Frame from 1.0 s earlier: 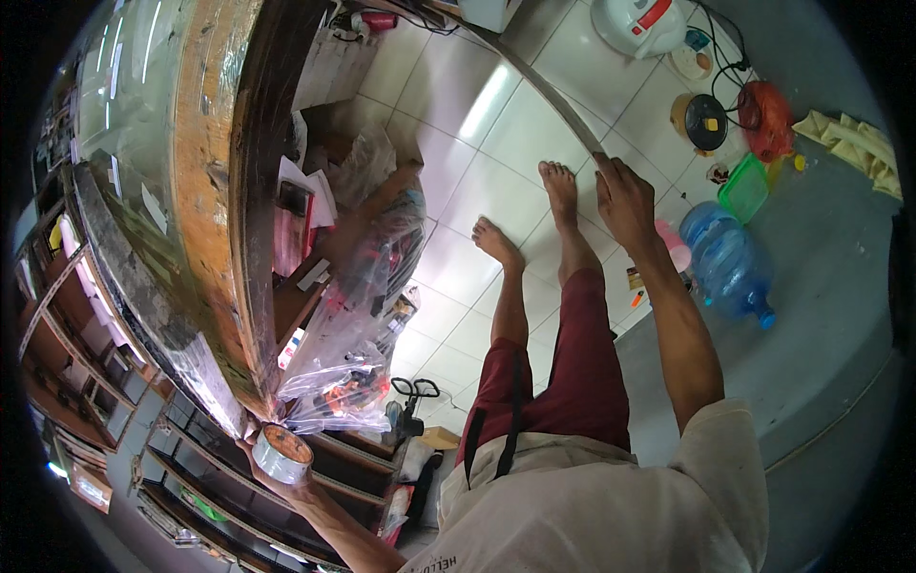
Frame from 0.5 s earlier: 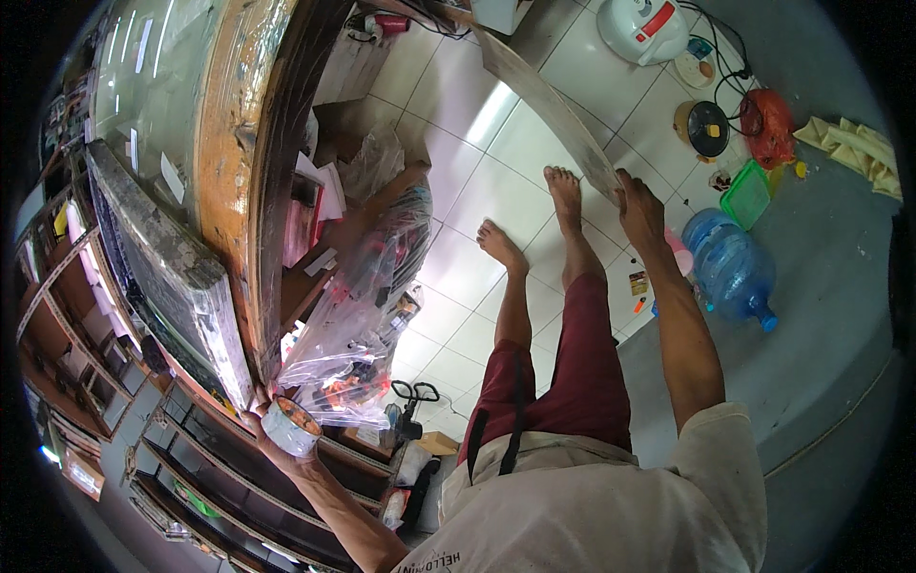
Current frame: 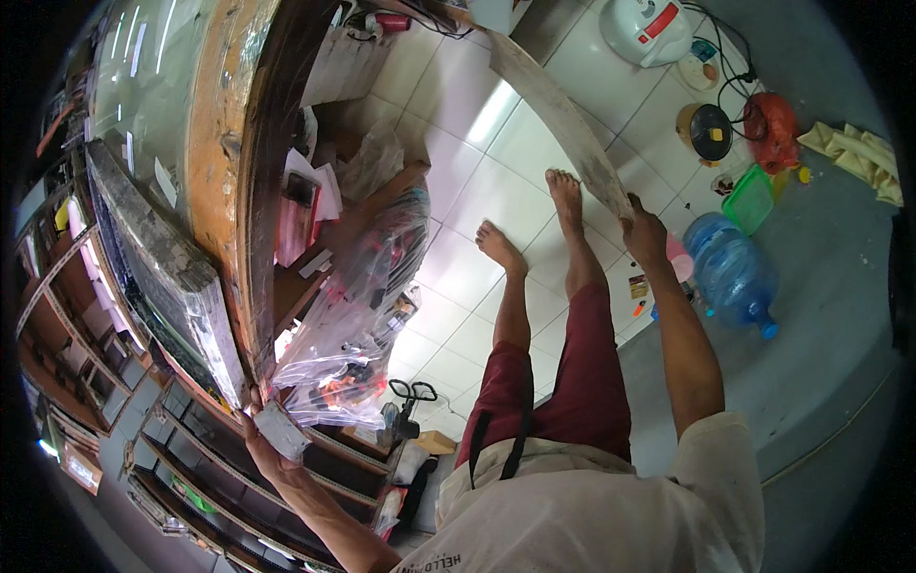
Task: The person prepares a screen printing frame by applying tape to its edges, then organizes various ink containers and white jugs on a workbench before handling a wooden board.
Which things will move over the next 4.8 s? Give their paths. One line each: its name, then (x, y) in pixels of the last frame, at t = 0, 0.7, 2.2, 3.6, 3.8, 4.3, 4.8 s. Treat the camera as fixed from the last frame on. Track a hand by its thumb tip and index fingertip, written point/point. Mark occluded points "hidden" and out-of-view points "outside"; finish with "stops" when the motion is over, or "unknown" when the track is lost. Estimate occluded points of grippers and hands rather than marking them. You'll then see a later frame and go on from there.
thin wooden board: (561, 122) (581, 127) (601, 108) (465, 18) (457, 22) (416, 8) (418, 12)
roll of tape: (281, 431) (490, 260) hidden (432, 127) stops
left hand: (241, 413)/(256, 388) (474, 214)/(478, 203) (421, 18)/(386, 23) (411, 10)/(365, 1) (408, 12)/(365, 2) (398, 17)/(357, 8) (398, 14)/(351, 6)
right hand: (626, 218)/(631, 196) (654, 227)/(658, 214) (694, 227)/(702, 226) (523, 62)/(533, 63) (522, 69)/(531, 73) (498, 52)/(505, 48) (504, 74)/(504, 65)

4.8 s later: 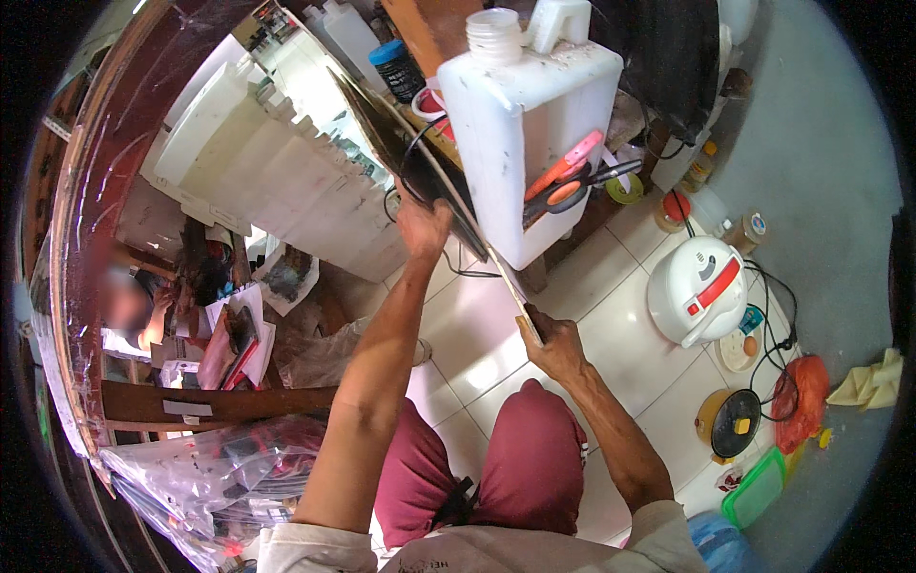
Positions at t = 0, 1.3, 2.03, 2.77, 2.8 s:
thin wooden board: (458, 208) (441, 195) (454, 181) (454, 196) (454, 196)
left hand: (438, 200)/(399, 166) (450, 196)/(424, 171) (450, 255)/(428, 214) (451, 366)/(444, 349) (459, 363)/(454, 345)
right hand: (518, 323)/(522, 312) (494, 280)/(496, 271) (480, 235)/(492, 226) (487, 294)/(488, 271) (496, 307)/(494, 282)

